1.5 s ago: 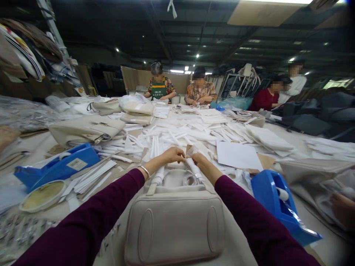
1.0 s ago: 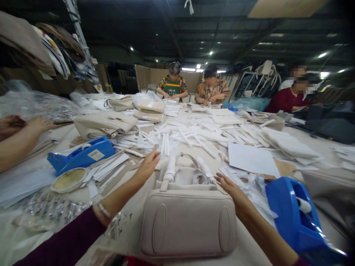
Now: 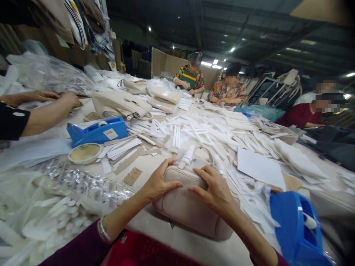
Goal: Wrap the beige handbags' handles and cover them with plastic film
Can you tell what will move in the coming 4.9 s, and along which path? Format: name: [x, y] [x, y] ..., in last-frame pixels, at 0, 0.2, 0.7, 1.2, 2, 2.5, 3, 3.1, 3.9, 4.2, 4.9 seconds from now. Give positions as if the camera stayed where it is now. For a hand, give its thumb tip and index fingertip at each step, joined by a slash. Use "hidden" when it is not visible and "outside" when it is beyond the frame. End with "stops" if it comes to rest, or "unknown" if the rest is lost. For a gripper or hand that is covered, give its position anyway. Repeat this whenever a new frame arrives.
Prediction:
small beige handbag: [194, 201] [194, 205] [193, 205] [189, 209] [193, 206] [189, 199] [193, 203] [187, 202] [197, 207] [193, 206] [194, 205]
left hand: [183, 185]/[177, 161] [181, 191]/[171, 170] [171, 197]/[173, 186] [158, 187]/[169, 187] [174, 181]/[176, 172] [175, 182]/[171, 169] unknown
right hand: [190, 186]/[192, 172] [191, 192]/[190, 177] [187, 194]/[185, 182] [183, 196]/[182, 185] [180, 197]/[181, 184] [201, 196]/[199, 183] [238, 220]/[230, 206] [236, 218]/[230, 206] [236, 206]/[227, 186] [237, 205]/[228, 187] [228, 197]/[226, 190]

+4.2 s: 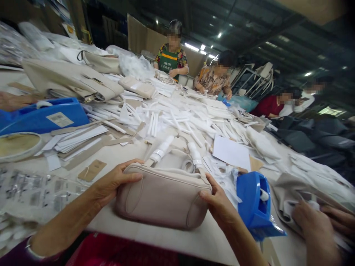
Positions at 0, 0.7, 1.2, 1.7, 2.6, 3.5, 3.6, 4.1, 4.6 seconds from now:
left hand: [143, 177]/[145, 167] [148, 170]/[146, 170] [149, 168]/[142, 173] [150, 168]/[151, 163] [156, 155]/[151, 146] [172, 179]/[171, 176] [174, 182]/[174, 178] [177, 201]/[177, 178] [174, 192]/[181, 179]
right hand: [202, 193]/[197, 175] [196, 185]/[197, 177] [193, 181]/[193, 186] [193, 178]/[197, 173] [193, 170]/[200, 166] [177, 180]/[170, 178] [181, 181]/[172, 179] [199, 139]/[200, 135] unknown

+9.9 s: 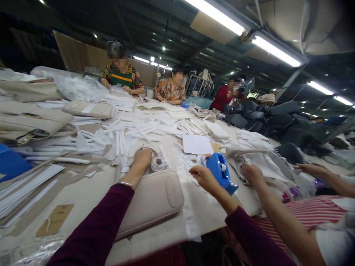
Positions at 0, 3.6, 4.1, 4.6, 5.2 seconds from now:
translucent plastic film strip: [190, 196] hidden hidden hidden [151, 236]
left hand: [153, 158]/[149, 156] [142, 153]/[147, 153] [139, 151]/[139, 154] [143, 150]/[144, 150] [139, 149]/[140, 150]

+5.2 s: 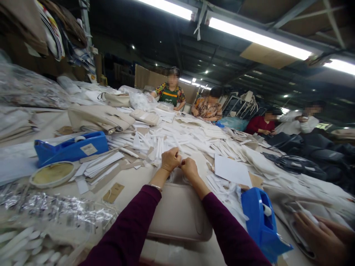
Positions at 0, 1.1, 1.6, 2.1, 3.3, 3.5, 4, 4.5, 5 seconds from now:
translucent plastic film strip: [173, 245] [173, 201] [175, 205] [173, 223] [164, 249] [163, 252] [172, 236] [172, 215] [175, 208]
left hand: [178, 156]/[178, 157] [185, 165]/[181, 165] [185, 172]/[187, 175] [173, 214]/[182, 205] [173, 227]/[181, 208] [173, 226]/[181, 207] [172, 223]/[182, 207] [164, 213]/[173, 201] [171, 218]/[179, 197]
right hand: [181, 166]/[181, 167] [173, 205]/[168, 212] [179, 221]/[168, 220] [194, 256]/[181, 239] outside outside [170, 249]/[161, 245] [175, 192]/[174, 197] [179, 189]/[179, 195]

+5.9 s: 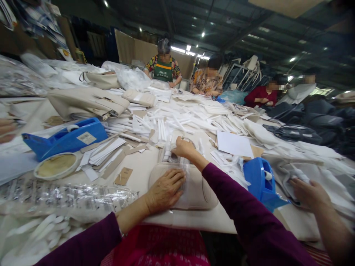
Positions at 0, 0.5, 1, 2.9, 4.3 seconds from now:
translucent plastic film strip: [183, 176] [183, 176] [183, 179] [186, 177] [181, 185]

